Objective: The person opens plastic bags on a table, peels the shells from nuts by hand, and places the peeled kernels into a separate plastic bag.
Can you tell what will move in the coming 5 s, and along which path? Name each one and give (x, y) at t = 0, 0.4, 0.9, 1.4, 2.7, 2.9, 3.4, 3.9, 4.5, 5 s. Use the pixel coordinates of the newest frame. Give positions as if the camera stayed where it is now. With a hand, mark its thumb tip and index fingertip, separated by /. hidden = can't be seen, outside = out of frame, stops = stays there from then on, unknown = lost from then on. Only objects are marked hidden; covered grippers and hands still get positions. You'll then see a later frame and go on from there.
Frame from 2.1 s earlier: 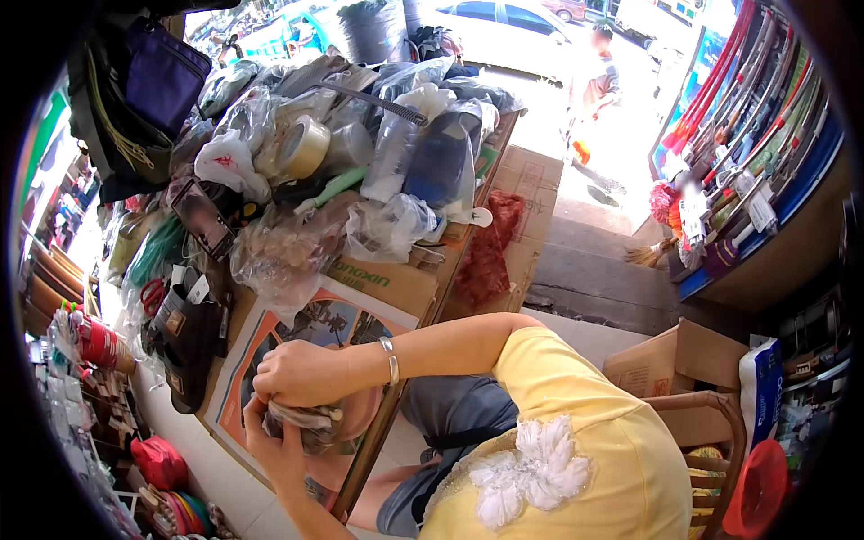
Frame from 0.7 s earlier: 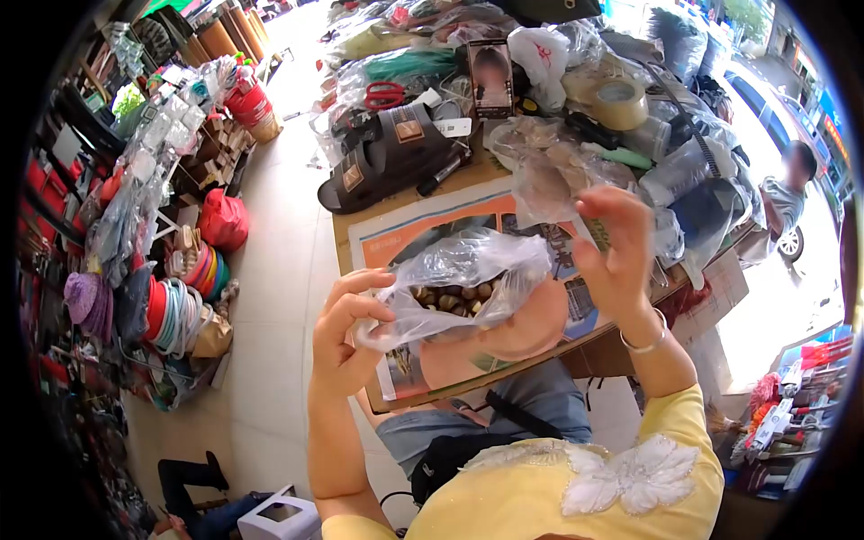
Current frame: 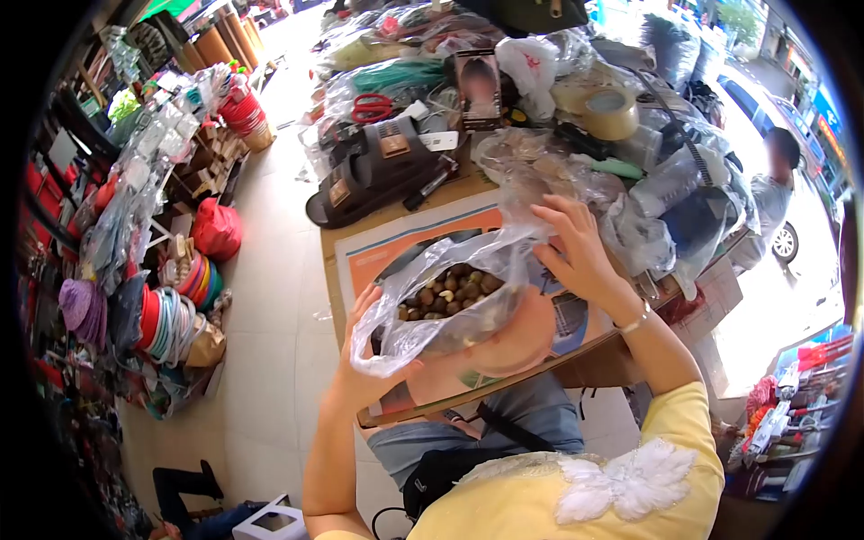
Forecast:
clear plastic bag of brown nuts: (443, 297) (466, 290) (466, 291) (459, 288) (452, 285) stops
left hand: (421, 370)/(381, 296) (438, 355)/(408, 286) (442, 353)/(408, 286) (430, 346)/(402, 281) (360, 532)/(355, 535) outside outside unknown
right hand: (537, 259)/(537, 214) (537, 172)/(526, 161) (518, 191)/(508, 175) (520, 202)/(512, 180) (423, 294)/(417, 241) (299, 383)/(295, 339) (236, 443)/(234, 413) (208, 466)/(185, 441) (232, 530)/(217, 528) unknown

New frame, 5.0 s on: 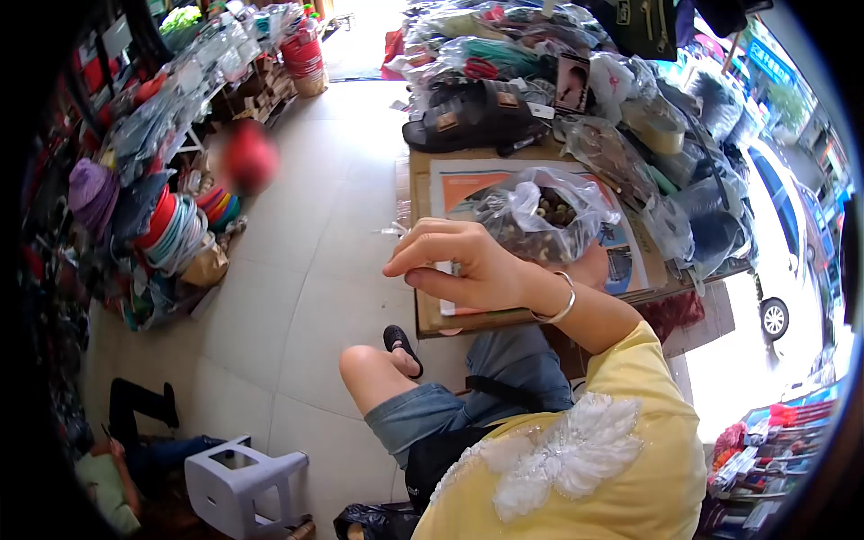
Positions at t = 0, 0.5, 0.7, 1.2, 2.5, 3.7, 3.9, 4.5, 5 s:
clear plastic bag of brown nuts: (547, 216) (521, 220) (527, 223) (531, 219) (531, 219) (533, 208) (533, 184) (545, 189) (546, 190)
red plastic basin: hidden (168, 354) (265, 222) (198, 523) hidden hidden hidden hidden hidden

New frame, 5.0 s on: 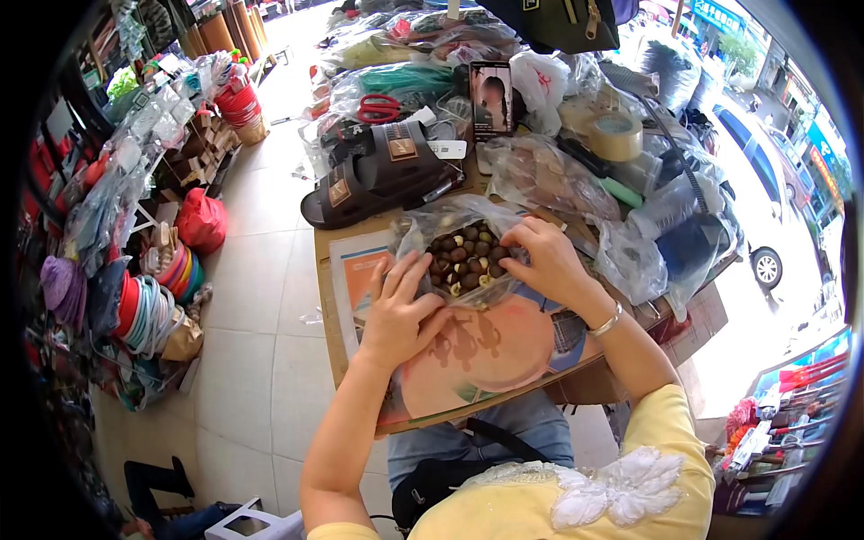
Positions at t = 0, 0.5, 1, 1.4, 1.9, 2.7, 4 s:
thin translucent white plastic bag: (630, 261) (626, 252) (510, 316) (522, 324) (529, 317) (501, 332) (506, 337)
left hand: (447, 313)/(435, 306) (444, 313)/(437, 304) (457, 318)/(454, 297) (485, 360)/(479, 352) (505, 361)/(513, 345) (460, 377)/(454, 385) (472, 366)/(475, 351)
right hand: (508, 265)/(511, 245) (618, 270)/(625, 243) (522, 357)/(513, 343) (558, 325)/(560, 311) (565, 307)/(571, 290) (580, 322)/(548, 291) (539, 330)/(522, 299)

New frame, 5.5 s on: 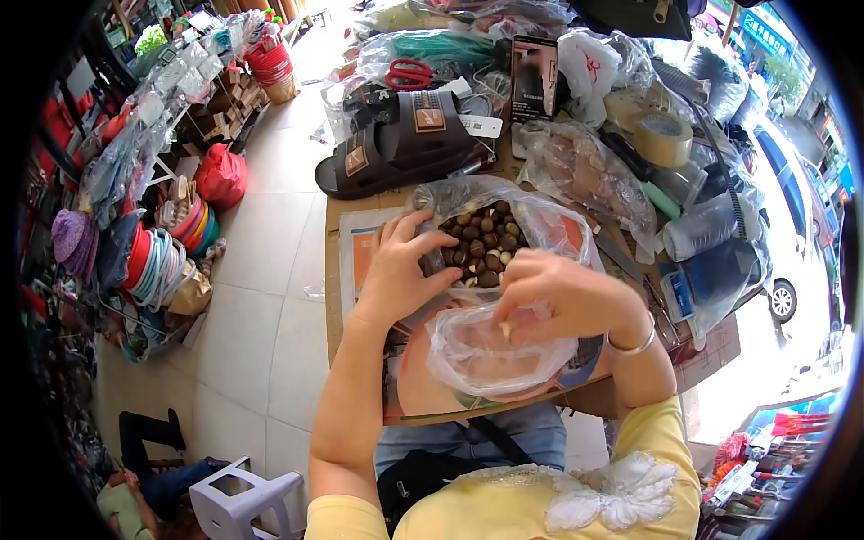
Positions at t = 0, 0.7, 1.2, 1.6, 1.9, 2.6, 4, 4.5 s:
pale nut kernel: (506, 328) (480, 372) stops
small round nut: hidden (467, 242) (472, 249) (472, 246) (471, 242) (490, 345) stops
left hand: (454, 272)/(451, 242) (457, 263)/(457, 239) (461, 268)/(460, 244) (462, 262)/(460, 239) (464, 260)/(457, 239) (421, 226)/(437, 226) (421, 239)/(422, 202) (418, 232)/(424, 202)
right hand: (517, 332)/(505, 316) (475, 262)/(474, 240) (485, 270)/(480, 248) (482, 258)/(479, 237) (482, 247)/(485, 220) (499, 326)/(492, 314) (482, 282)/(480, 264) (473, 255)/(471, 231)

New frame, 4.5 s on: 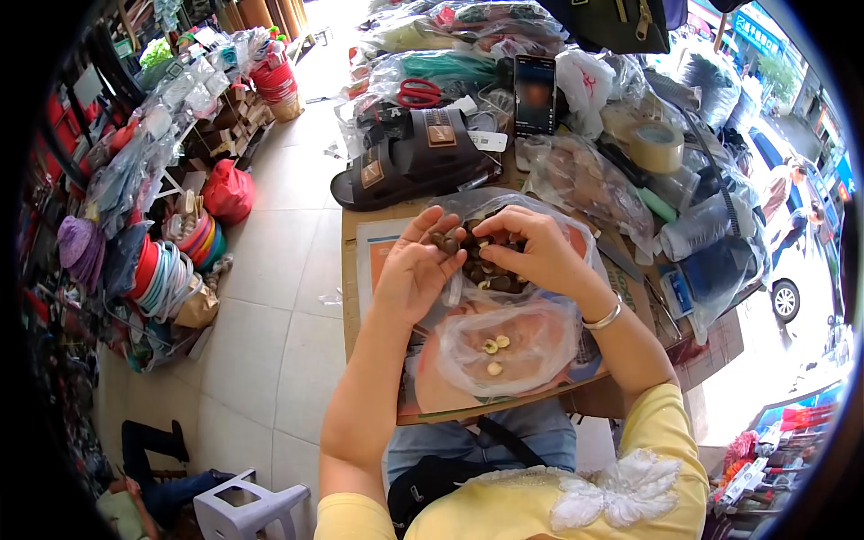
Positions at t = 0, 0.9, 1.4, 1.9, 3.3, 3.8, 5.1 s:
small round nut: (447, 242) (477, 250) (480, 251) (469, 309) hidden hidden hidden
pale nut kernel: hidden hidden hidden hidden (482, 296) (505, 343) hidden
left hand: (434, 236)/(440, 209) (473, 248)/(476, 249) (469, 254)/(477, 248) (455, 297)/(462, 285) (456, 299)/(442, 294) (470, 280)/(467, 268) (455, 272)/(462, 250)
right hand: (486, 256)/(483, 234) (485, 260)/(478, 239) (489, 258)/(479, 239) (529, 221)/(521, 203) (495, 298)/(488, 287) (524, 338)/(516, 326) (504, 271)/(508, 263)

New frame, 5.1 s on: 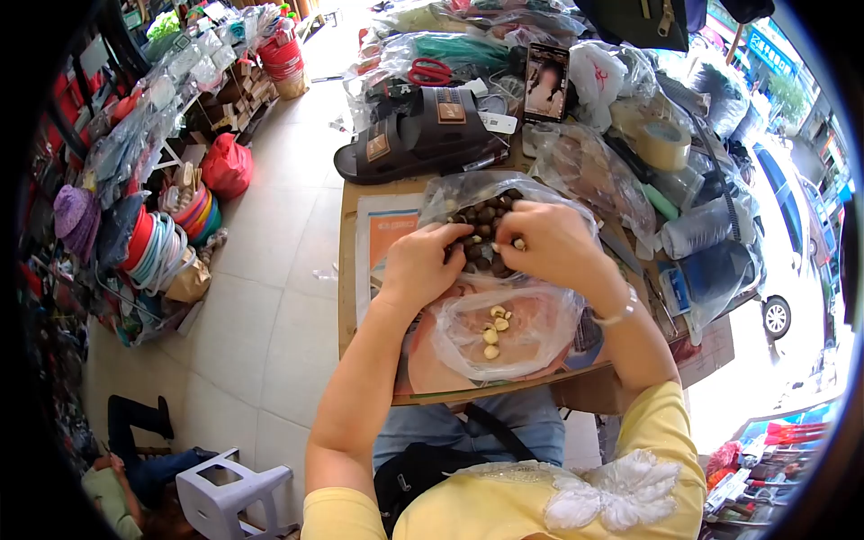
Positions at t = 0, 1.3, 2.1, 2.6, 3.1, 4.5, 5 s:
pale nut kernel: (518, 244) (513, 356) stops
small round nut: hidden (490, 239) (505, 286) hidden hidden hidden hidden
pale nut kernel: hidden hidden hidden (512, 257) (520, 342) hidden hidden
left hand: (457, 249)/(466, 227) (485, 254)/(481, 234) (474, 248)/(478, 228) (470, 245)/(470, 231) (454, 233)/(453, 232) (457, 236)/(456, 234) (423, 221)/(440, 221)
right hand: (508, 250)/(512, 243) (500, 248)/(502, 232) (513, 292)/(512, 277) (529, 258)/(529, 244) (534, 318)/(526, 304) (537, 307)/(532, 300) (520, 238)/(526, 226)

